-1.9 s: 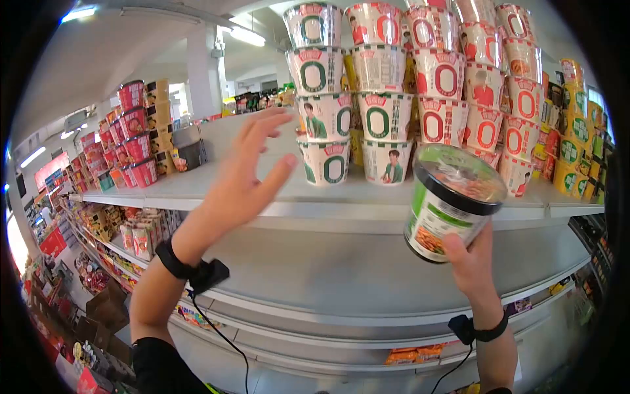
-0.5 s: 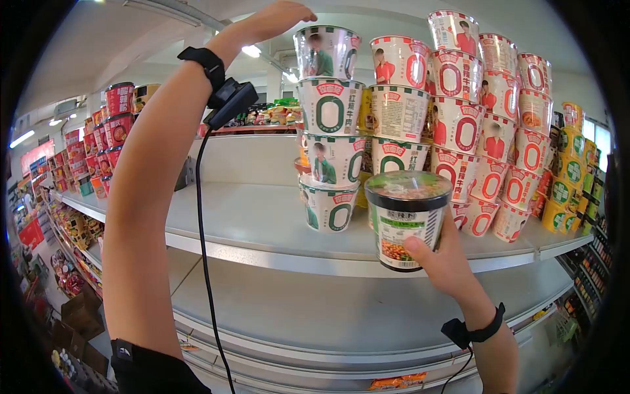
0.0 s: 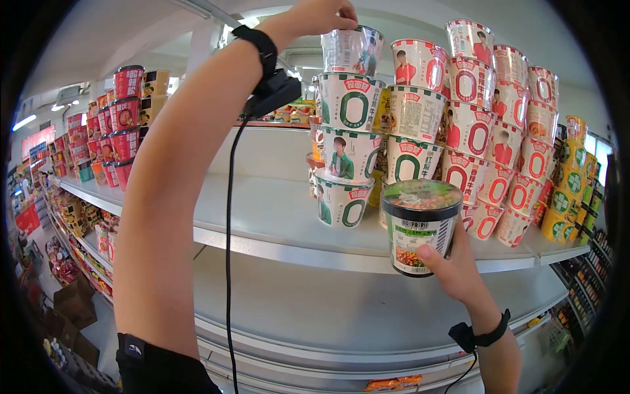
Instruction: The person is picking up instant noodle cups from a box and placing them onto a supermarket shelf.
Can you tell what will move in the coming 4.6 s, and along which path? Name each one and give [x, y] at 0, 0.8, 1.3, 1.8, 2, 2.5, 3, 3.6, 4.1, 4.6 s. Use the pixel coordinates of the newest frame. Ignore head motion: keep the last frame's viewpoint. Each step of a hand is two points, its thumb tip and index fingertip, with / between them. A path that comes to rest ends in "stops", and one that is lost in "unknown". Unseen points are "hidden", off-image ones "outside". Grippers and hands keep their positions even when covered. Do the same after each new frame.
green and white noodle cup with black rim: [420, 228] [434, 245] [444, 254] [453, 265] [460, 283] [456, 361] outside [282, 374] [256, 333] [331, 319]
left hand: [353, 25]/[350, 21] [361, 32]/[357, 28] [343, 34]/[341, 31] [370, 34]/[370, 29] [389, 41]/[387, 31] [403, 375]/[426, 368] outside [257, 384]/[262, 377] [228, 340]/[233, 330] unknown
right hand: [419, 248]/[436, 202] [431, 264]/[450, 222] [442, 273]/[464, 226] [450, 284]/[467, 246] [457, 304]/[473, 264] [455, 379]/[461, 349] outside [277, 392]/[295, 364] [241, 350]/[267, 333] unknown

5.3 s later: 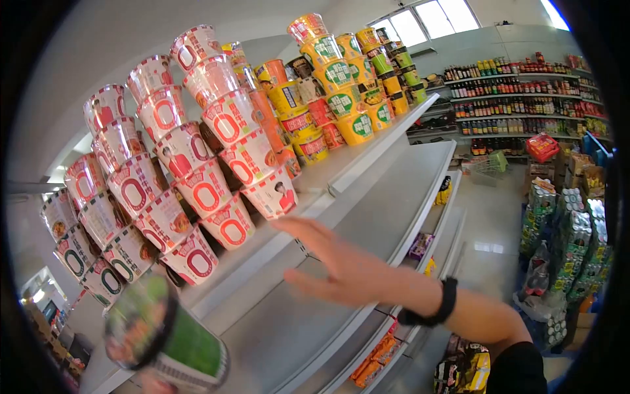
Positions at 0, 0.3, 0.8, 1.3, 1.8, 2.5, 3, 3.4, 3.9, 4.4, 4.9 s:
green and white noodle cup with black rim: [165, 337] [166, 238] [232, 194] [271, 163] [261, 196] [244, 211] [251, 210] [249, 218] [254, 210] [251, 212] [249, 212]
left hand: [166, 365]/[158, 338] [149, 257]/[158, 231] [230, 197]/[226, 189] [275, 158]/[259, 165] [265, 193]/[252, 201] [242, 213]/[236, 213] [249, 215]/[247, 216] [235, 218]/[236, 221] [245, 212]/[242, 212] [247, 219]/[246, 219] [248, 217]/[242, 217]
right hand: [293, 280]/[282, 227] [295, 217]/[296, 211] [299, 208]/[306, 207] [319, 183]/[324, 187] [289, 159]/[277, 153] [289, 171]/[280, 168] [323, 156]/[328, 153] [343, 148]/[344, 151] [360, 156]/[356, 151] stops

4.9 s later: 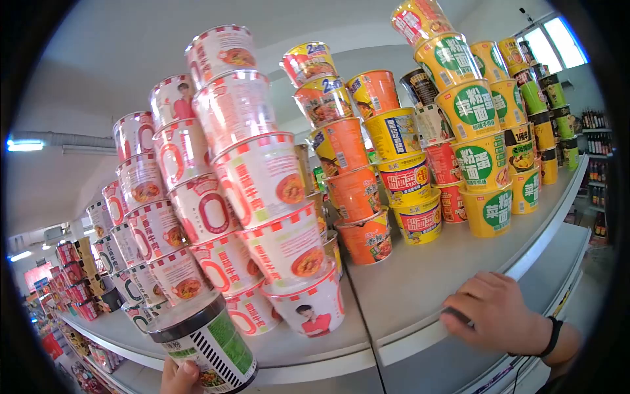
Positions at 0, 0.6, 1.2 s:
green and white noodle cup with black rim: [207, 347] [151, 372] [155, 352]
left hand: [185, 362]/[200, 345] [137, 380]/[157, 362] [142, 361]/[160, 354]
right hand: [444, 328]/[452, 311] [224, 332]/[274, 281] [249, 327]/[285, 286]

